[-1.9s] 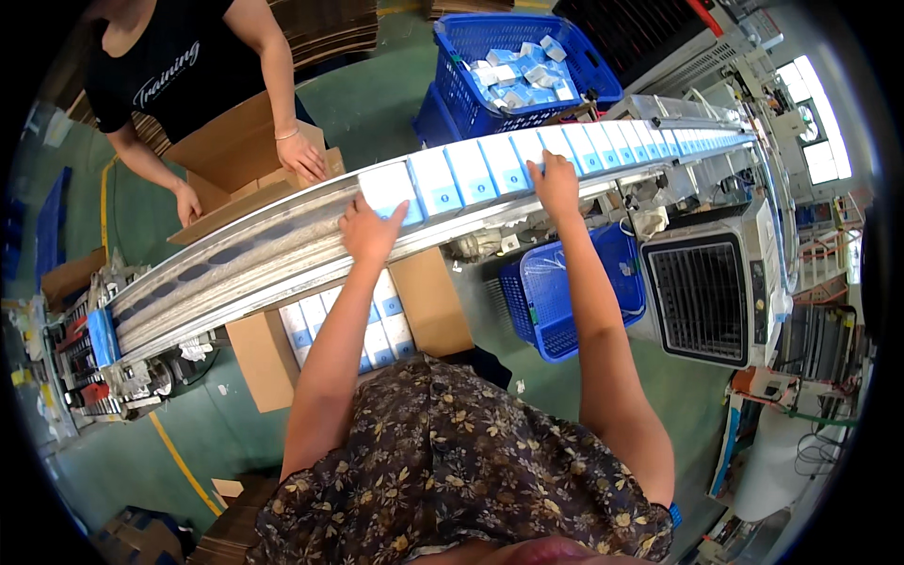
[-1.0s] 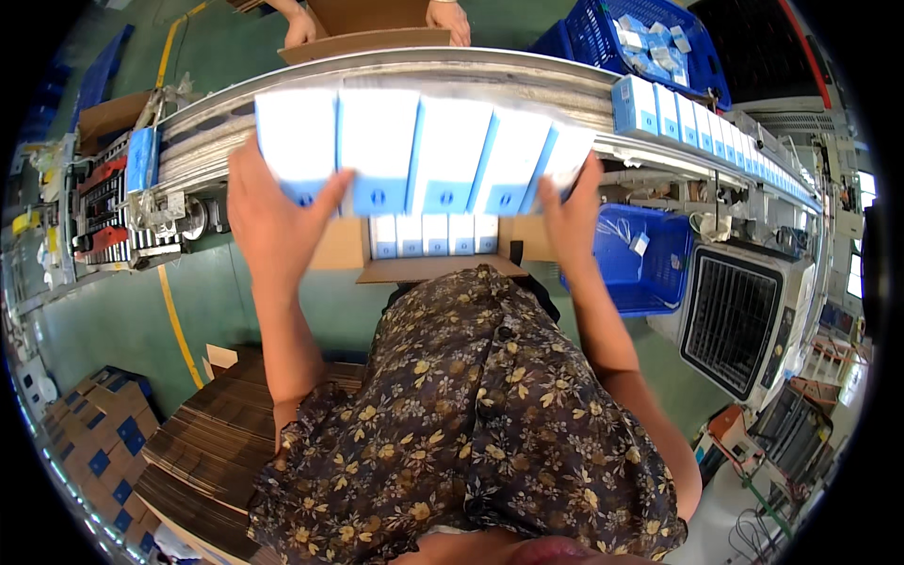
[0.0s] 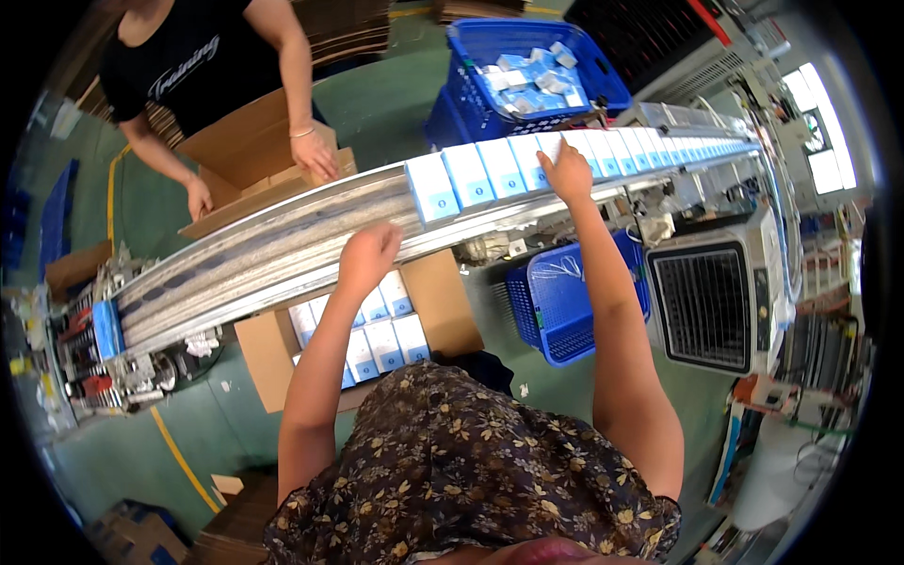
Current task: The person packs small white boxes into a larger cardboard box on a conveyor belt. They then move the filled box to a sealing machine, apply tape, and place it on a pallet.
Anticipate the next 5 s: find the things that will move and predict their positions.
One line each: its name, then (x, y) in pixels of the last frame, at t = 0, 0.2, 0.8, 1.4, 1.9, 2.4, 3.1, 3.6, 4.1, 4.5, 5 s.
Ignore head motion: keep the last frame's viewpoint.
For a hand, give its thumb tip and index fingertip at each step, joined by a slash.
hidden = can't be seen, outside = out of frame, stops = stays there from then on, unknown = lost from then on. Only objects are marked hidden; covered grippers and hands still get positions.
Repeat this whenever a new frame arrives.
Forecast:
brown cardboard carton: (360, 329) (360, 329) (360, 329) (360, 329) (362, 344) (353, 344) (319, 342) (279, 356) (207, 437) (126, 393) (109, 340)
row of five white-blue boxes: (500, 168) (468, 178) (303, 306) (348, 311) (344, 315) (344, 315) hidden hidden hidden hidden hidden
left hand: (400, 240)/(395, 235) (379, 212)/(358, 205) (283, 339)/(206, 320) (328, 316)/(294, 320) (293, 341)/(286, 335) (328, 373)/(319, 348) (295, 363)/(263, 355) (221, 375)/(215, 377) (162, 461)/(171, 467) (82, 410)/(82, 418) (99, 354)/(91, 344)
right hand: (541, 154)/(567, 141) (506, 158)/(534, 152) (448, 292)/(506, 245) (365, 296)/(411, 262) (432, 355)/(435, 332) (405, 403)/(394, 348) (365, 347)/(372, 313) (331, 323)/(321, 326) (212, 386)/(221, 392) (132, 368)/(136, 372) (104, 329)/(110, 317)

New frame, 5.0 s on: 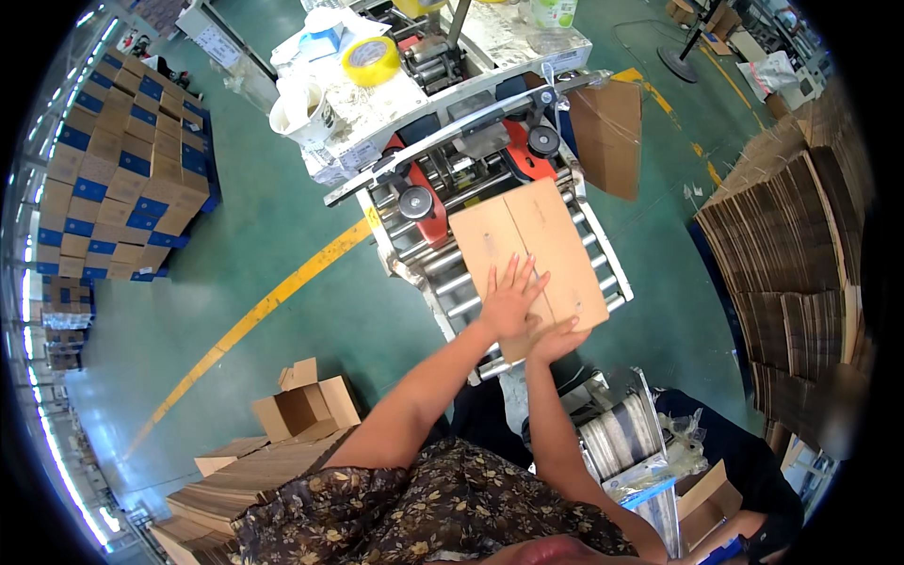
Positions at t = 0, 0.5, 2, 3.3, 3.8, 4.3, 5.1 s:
brown cardboard carton: (528, 266) (510, 188) hidden hidden hidden hidden hidden
brown carton with blue labels: hidden hidden outside outside outside outside (588, 563)
left hand: (538, 316)/(544, 276) (375, 404)/(370, 388) outside outside outside outside outside/(574, 550)
right hand: (576, 314)/(592, 319) (525, 282)/(518, 291) outside outside outside outside outside

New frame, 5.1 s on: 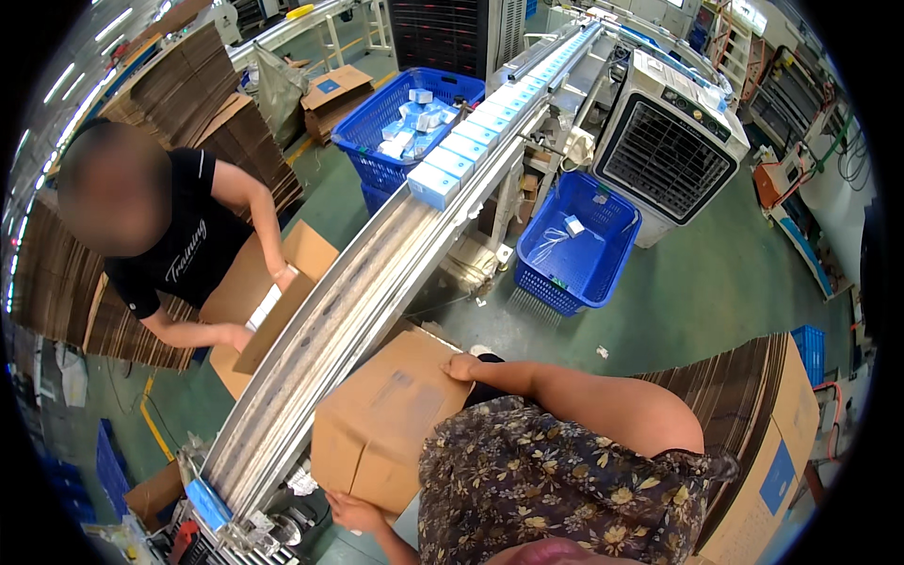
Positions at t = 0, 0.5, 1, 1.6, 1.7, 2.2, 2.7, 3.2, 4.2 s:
brown carton with blue labels: (388, 421) (406, 389) (410, 384) (411, 377) (411, 381) (414, 376) (412, 378) (413, 373) (414, 380)
left hand: (343, 493)/(334, 494) (347, 440)/(343, 431) (363, 452)/(356, 446) (395, 432)/(378, 443) (392, 436)/(373, 436) (395, 433)/(374, 434) (410, 443)/(383, 447) stops
right hand: (436, 370)/(447, 366) (379, 457)/(383, 453) (469, 336)/(447, 323) (472, 355)/(473, 327) (474, 357)/(474, 328) (473, 350)/(487, 315) stops

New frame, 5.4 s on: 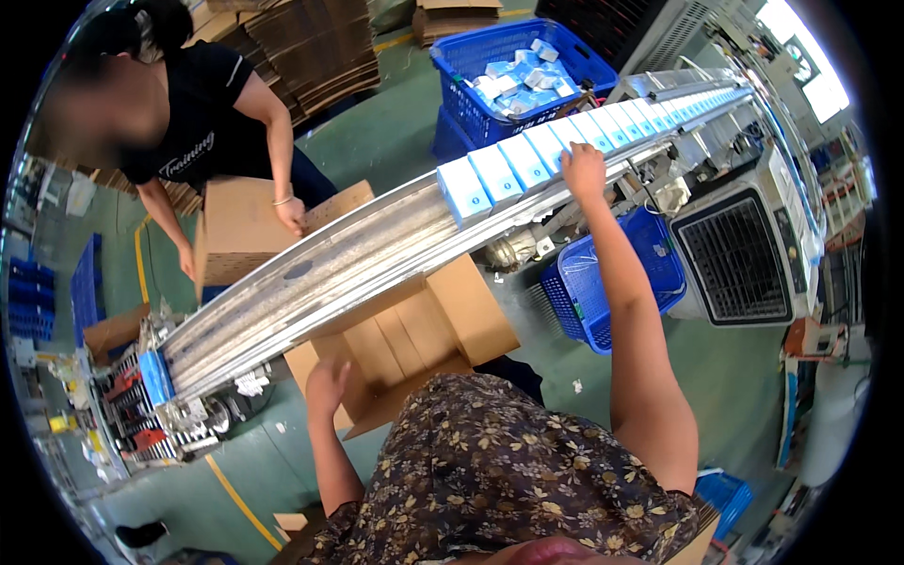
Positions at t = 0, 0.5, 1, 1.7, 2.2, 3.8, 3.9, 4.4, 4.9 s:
row of five white-blue boxes: (523, 162) (472, 187) (319, 296) (414, 363) stops
row of five white-blue boxes: (626, 124) (626, 124) (626, 124) (626, 124) (626, 124) (626, 124) (626, 124) (398, 330) (395, 326)
left hand: (352, 367)/(339, 358) (385, 250)/(365, 241) (256, 345)/(202, 332) (379, 376)/(371, 372) (386, 379)/(375, 363) (391, 387)/(385, 366) (391, 384)/(383, 361) (409, 349)/(390, 326) (427, 380)/(424, 372)
right hand: (561, 154)/(572, 149) (498, 165)/(524, 147) (392, 282)/(415, 230) (506, 309)/(511, 297) (560, 232)/(562, 226) (443, 359)/(453, 350) (439, 358)/(446, 346) (412, 317)/(428, 308) (515, 224)/(507, 217)

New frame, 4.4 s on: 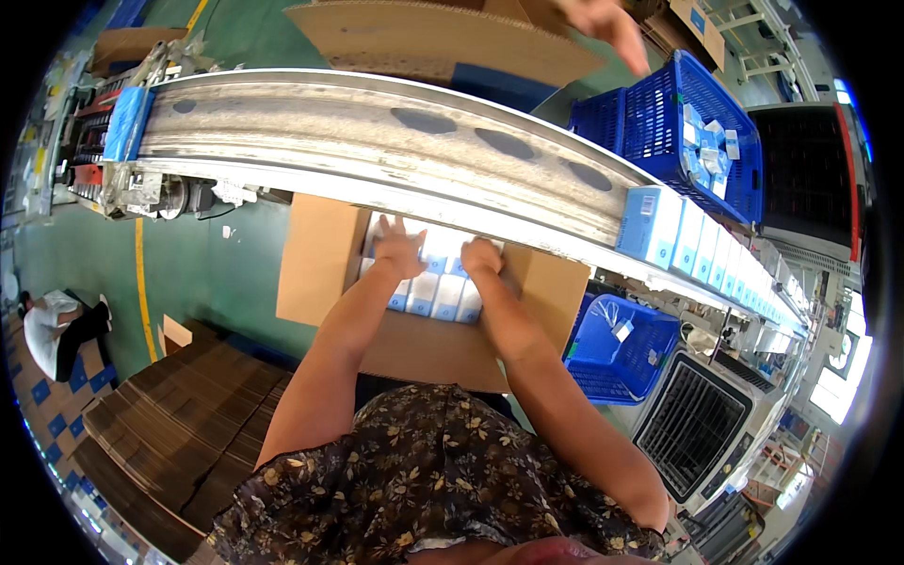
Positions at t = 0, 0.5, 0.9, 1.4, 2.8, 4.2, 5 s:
row of five white-blue boxes: (688, 237) (688, 237) (644, 208) (485, 214) (417, 296) stops
row of five white-blue boxes: hidden (770, 301) (770, 301) (770, 301) (614, 192) (427, 249) (429, 246)
left hand: (424, 272)/(422, 233) (422, 321)/(422, 308) (540, 176)/(514, 142) (314, 192)/(213, 82) (526, 174)/(509, 156) (390, 280)/(406, 240) (414, 287)/(410, 260)
right hand: (451, 243)/(470, 246) (645, 281)/(645, 269) (669, 212)/(685, 211) (608, 253)/(667, 221) (669, 213)/(683, 218) (449, 258)/(487, 250) (658, 279)/(667, 264)

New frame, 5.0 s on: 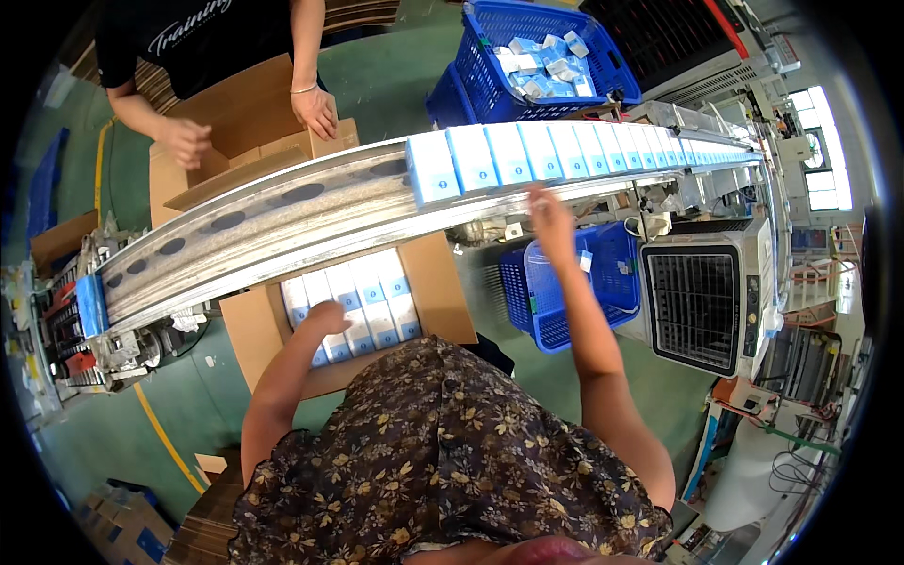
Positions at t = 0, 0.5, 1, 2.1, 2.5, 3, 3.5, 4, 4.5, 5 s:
brown carton with blue labels: (350, 314) (350, 314) (350, 314) (350, 314) (350, 314) (350, 314) (357, 315) (348, 325) (342, 322) (278, 358)
row of five white-blue boxes: (507, 154) (388, 178) (307, 351) (359, 342) (359, 342) (359, 342) (359, 342) (359, 342) hidden hidden
row of five white-blue boxes: (624, 145) (624, 145) (624, 145) (495, 159) (335, 195) (329, 311) (342, 292) (341, 296) hidden hidden
left hand: (352, 325)/(341, 306) (344, 195)/(301, 191) (246, 369)/(202, 347) (390, 211)/(378, 195) (290, 217)/(244, 210) (299, 331)/(277, 322) (292, 306)/(275, 308) (329, 358)/(313, 330) (322, 356)/(297, 332) (227, 373)/(213, 380)
right hand: (528, 207)/(529, 191) (447, 164)/(478, 141) (404, 322)/(431, 277) (536, 144)/(560, 143) (422, 178)/(460, 137) (393, 310)/(419, 274) (411, 265)/(429, 257) (413, 389)/(405, 339) (382, 322)/(397, 282) (348, 312)/(349, 315)

